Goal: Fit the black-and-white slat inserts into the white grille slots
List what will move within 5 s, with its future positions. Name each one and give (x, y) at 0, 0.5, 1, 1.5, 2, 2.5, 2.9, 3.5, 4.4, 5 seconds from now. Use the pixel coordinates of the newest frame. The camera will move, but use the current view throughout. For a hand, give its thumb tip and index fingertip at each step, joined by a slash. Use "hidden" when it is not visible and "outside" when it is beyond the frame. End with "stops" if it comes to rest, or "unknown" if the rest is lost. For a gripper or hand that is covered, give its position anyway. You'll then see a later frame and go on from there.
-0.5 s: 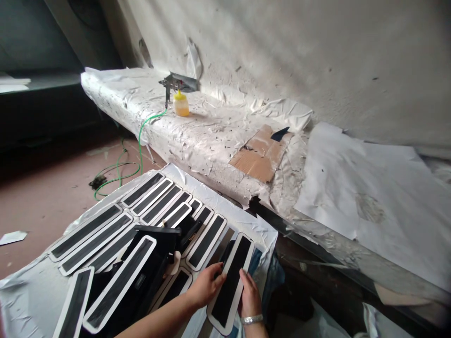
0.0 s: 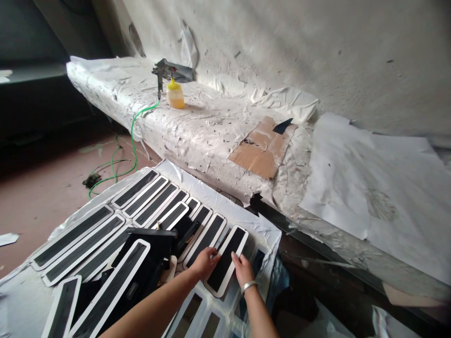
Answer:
black slat insert with white border: (226, 260) (226, 259) (219, 257) (218, 256) (218, 255) (222, 253) stops
black slat insert with white border: (154, 242) (154, 242) (154, 242) (154, 242) (154, 242) (156, 241) (182, 247) (256, 316) (244, 275) (235, 270)
left hand: (220, 256)/(217, 260) (219, 256)/(216, 260) (210, 255)/(209, 259) (209, 255)/(207, 254) (207, 253)/(206, 248) (150, 234)/(151, 232) (152, 270)/(167, 265) (228, 309)/(238, 298) (234, 275)/(234, 276) (226, 270)/(225, 270)
right hand: (231, 253)/(235, 263) (235, 251)/(233, 258) (226, 257)/(227, 266) (225, 256)/(224, 263) unknown

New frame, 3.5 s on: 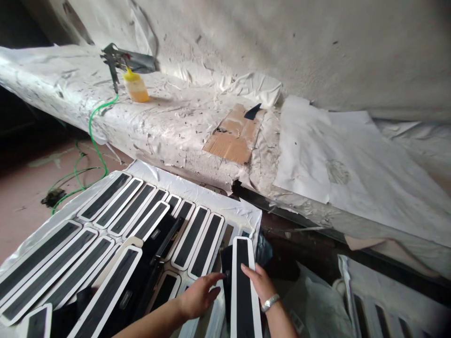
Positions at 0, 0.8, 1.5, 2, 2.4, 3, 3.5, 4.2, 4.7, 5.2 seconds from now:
black slat insert with white border: (244, 289) (232, 256) (223, 254) (222, 254) (222, 254) (223, 250) stops
black slat insert with white border: (107, 295) (107, 295) (107, 295) (107, 295) (107, 295) (101, 304) (172, 314) (250, 295) (258, 285) (252, 270)
left hand: (217, 290)/(226, 278) (223, 259)/(223, 260) (215, 256)/(214, 256) (214, 257)/(212, 257) (210, 263)/(205, 260) (112, 285)/(106, 279) (154, 336)/(164, 327) (244, 308)/(241, 317) (254, 277)/(249, 293) (249, 268)/(243, 274)
right hand: (242, 263)/(241, 263) (237, 239)/(236, 242) (230, 244)/(232, 248) (228, 244)/(232, 246) (229, 242)/(232, 238) (210, 257)/(208, 244) outside/(169, 309) (285, 293)/(287, 277) (268, 270)/(262, 271) (258, 259)/(256, 266)

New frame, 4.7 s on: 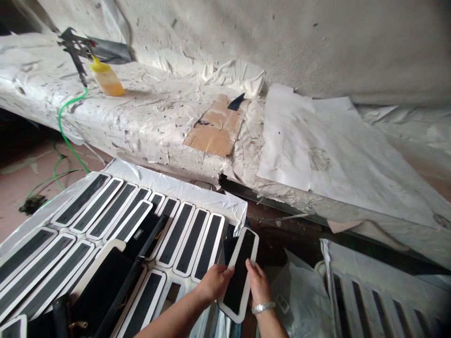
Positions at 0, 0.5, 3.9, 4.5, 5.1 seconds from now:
black slat insert with white border: (239, 273) (234, 260) (225, 250) stops
black slat insert with white border: (101, 288) (101, 288) (96, 289) outside outside
left hand: (233, 267)/(229, 282) (230, 258)/(225, 264) (103, 262)/(93, 261) outside outside
right hand: (249, 259)/(245, 260) (240, 249)/(239, 255) (184, 297)/(190, 279) outside outside

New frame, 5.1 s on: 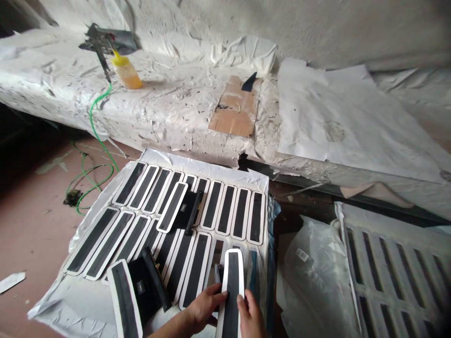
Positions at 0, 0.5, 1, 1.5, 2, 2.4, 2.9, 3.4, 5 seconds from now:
black slat insert with white border: (232, 293) (217, 273) (215, 277) (214, 276) (214, 276) (214, 278) (215, 271) stops
black slat insert with white border: (172, 207) (172, 207) (172, 207) (172, 207) (172, 207) (172, 207) (172, 207) (177, 206) (246, 279)
left hand: (227, 293)/(230, 291) (210, 274)/(211, 277) (205, 274)/(206, 281) (204, 275)/(205, 280) (206, 275)/(204, 277) (209, 295)/(213, 267) (180, 240)/(175, 230) (173, 220)/(166, 219) (232, 270)/(234, 270)
right hand: (241, 294)/(239, 290) (224, 266)/(223, 266) (223, 269)/(224, 276) unknown

